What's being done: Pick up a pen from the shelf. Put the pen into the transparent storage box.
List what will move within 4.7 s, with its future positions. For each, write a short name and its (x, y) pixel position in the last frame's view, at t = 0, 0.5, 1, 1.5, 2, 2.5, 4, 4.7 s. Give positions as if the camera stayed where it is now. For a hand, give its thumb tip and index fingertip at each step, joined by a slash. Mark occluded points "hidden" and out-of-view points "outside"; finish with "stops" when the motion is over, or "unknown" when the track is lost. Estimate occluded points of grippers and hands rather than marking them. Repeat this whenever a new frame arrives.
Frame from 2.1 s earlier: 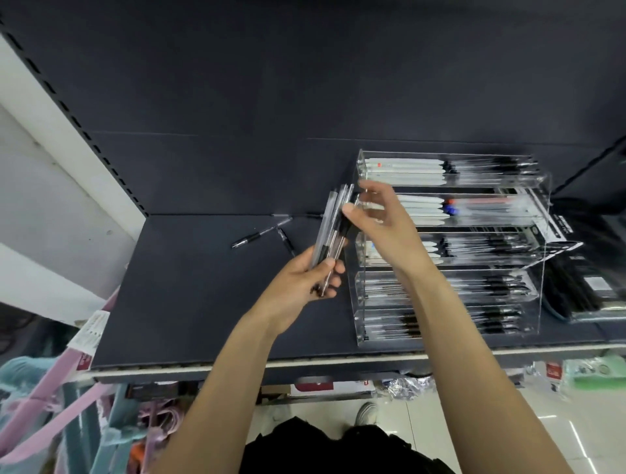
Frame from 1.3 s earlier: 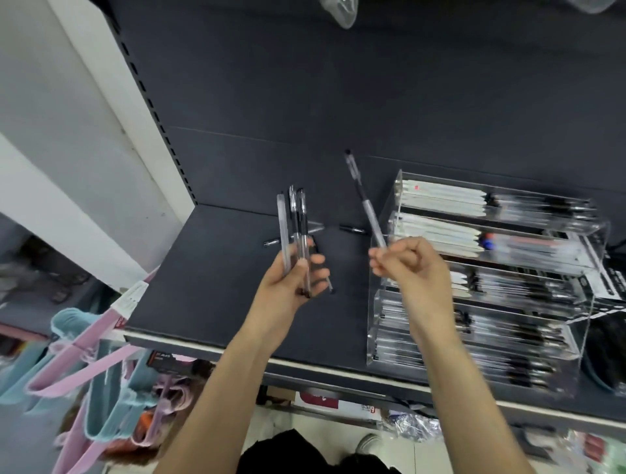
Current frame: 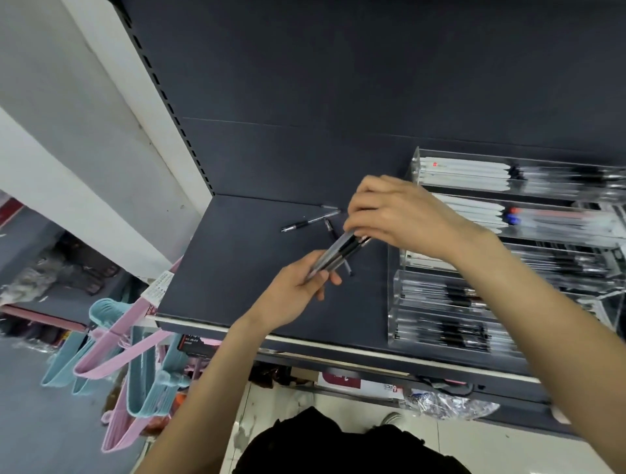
bunch of black-capped clear pens: (342, 254) (354, 215) (401, 253) (508, 269) (481, 211) (499, 206) (475, 318) (416, 273)
frosted translucent pen: (331, 254) (388, 231) (407, 269) (519, 293) (610, 207) (561, 218) hidden hidden
left hand: (324, 270)/(342, 257) (358, 240)/(370, 224) (395, 280)/(410, 277) (481, 289)/(506, 280) (478, 236)/(485, 232) (495, 231)/(503, 218) (455, 320)/(457, 318) (402, 271)/(404, 273)
right hand: (353, 228)/(351, 225) (371, 268)/(377, 255) (386, 296)/(387, 293) (552, 299)/(559, 296) outside (604, 221)/(604, 221) (524, 327)/(526, 321) (481, 300)/(477, 298)

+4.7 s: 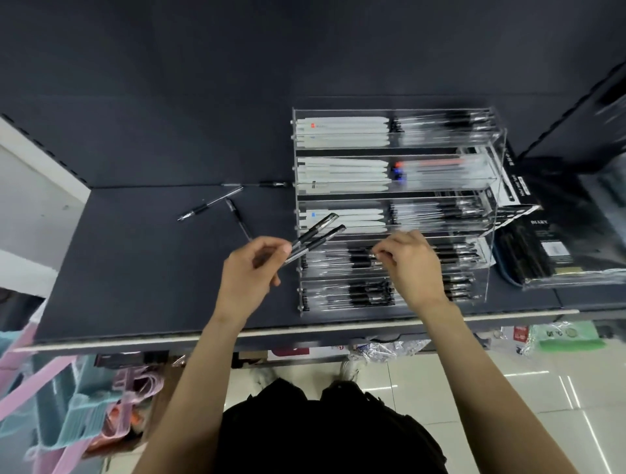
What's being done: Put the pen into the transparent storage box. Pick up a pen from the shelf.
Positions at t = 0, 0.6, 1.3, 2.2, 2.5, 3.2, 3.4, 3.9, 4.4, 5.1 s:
bunch of black-capped clear pens: (303, 244) (341, 242) (319, 240) (345, 253) (350, 250) (348, 255) (351, 255) (351, 256) hidden hidden
clear pen with black grip: (209, 203) (209, 203) (209, 203) (209, 203) (209, 203) (209, 203) (209, 203) (209, 203) (209, 203) (238, 195)
left hand: (288, 245)/(291, 246) (322, 242)/(327, 242) (303, 248)/(306, 241) (335, 260)/(339, 247) (335, 251)/(338, 233) (334, 256)/(336, 245) (336, 256)/(337, 243) (336, 260)/(339, 246) (181, 246)/(177, 232) (231, 192)/(237, 186)
right hand: (379, 256)/(375, 254) (372, 247)/(370, 236) (394, 265)/(376, 252) (377, 242)/(375, 245) (376, 246)/(374, 240) (388, 251)/(382, 247) (398, 250)/(390, 238) (394, 252)/(388, 235) (254, 274)/(246, 254) (263, 242)/(262, 231)

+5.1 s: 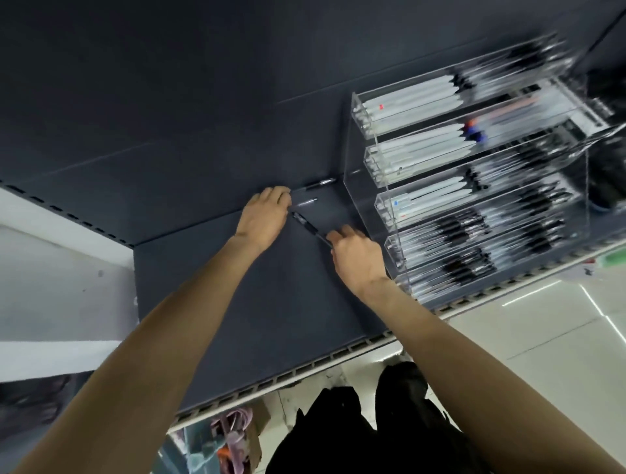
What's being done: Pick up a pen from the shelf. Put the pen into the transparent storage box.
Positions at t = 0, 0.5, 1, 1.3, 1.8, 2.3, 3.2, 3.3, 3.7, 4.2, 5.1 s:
clear pen with black grip: (291, 206) (285, 263) (320, 270) (339, 306) (351, 299) (351, 305) (318, 274) (331, 277) (419, 287) (444, 321) (453, 304)
clear pen with black grip: (316, 232) (307, 272) (339, 287) (349, 305) (360, 299) (358, 304) (322, 271) (337, 273) (422, 281) (438, 315) (449, 298)
clear pen with dark cap: (308, 187) (302, 248) (319, 258) (342, 280) (345, 296) (364, 258) (342, 271) (354, 272) (449, 275) (517, 238) (487, 265)
left hand: (283, 206)/(284, 198) (295, 265)/(288, 255) (320, 270)/(331, 272) (339, 290)/(352, 290) (342, 303)/(365, 295) (345, 318)/(363, 304) (349, 280)/(347, 266) (369, 283)/(364, 263) (437, 274)/(444, 270) (444, 304)/(450, 298) (457, 289)/(461, 284)
right hand: (339, 247)/(333, 237) (338, 269)/(326, 263) (347, 256)/(344, 239) (347, 266)/(346, 255) (357, 258)/(353, 244) (384, 199)/(384, 198) (370, 291)/(369, 283) (389, 292)/(389, 282) (475, 277)/(471, 265) (544, 227)/(541, 221) (491, 263)/(479, 253)

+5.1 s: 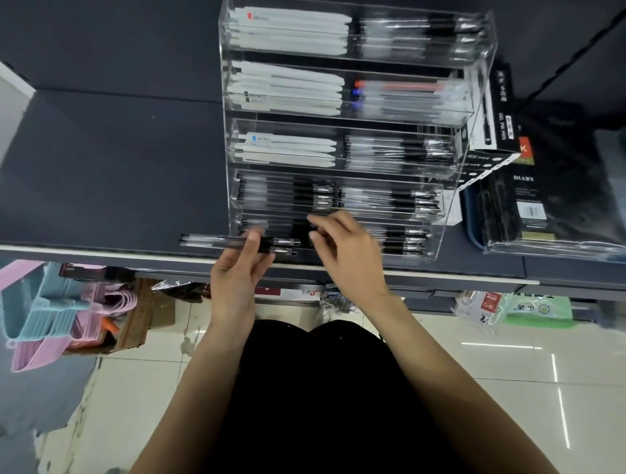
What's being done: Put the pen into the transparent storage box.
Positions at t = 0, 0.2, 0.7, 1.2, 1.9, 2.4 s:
clear pen with black grip: (240, 245) (264, 246) (223, 260) (228, 264) (316, 224) (294, 234)
clear pen with black grip: (242, 239) (270, 242) (307, 235) (292, 234) hidden hidden
left hand: (254, 235)/(262, 234) (286, 239)/(293, 236) (238, 245)/(246, 245) (243, 251)/(248, 247) (257, 245)/(245, 236) (234, 242)/(227, 220)
right hand: (314, 233)/(310, 219) (314, 255)/(312, 244) (345, 243)/(341, 233) (345, 241)/(320, 234) (347, 235)/(348, 228) (321, 241)/(320, 235)

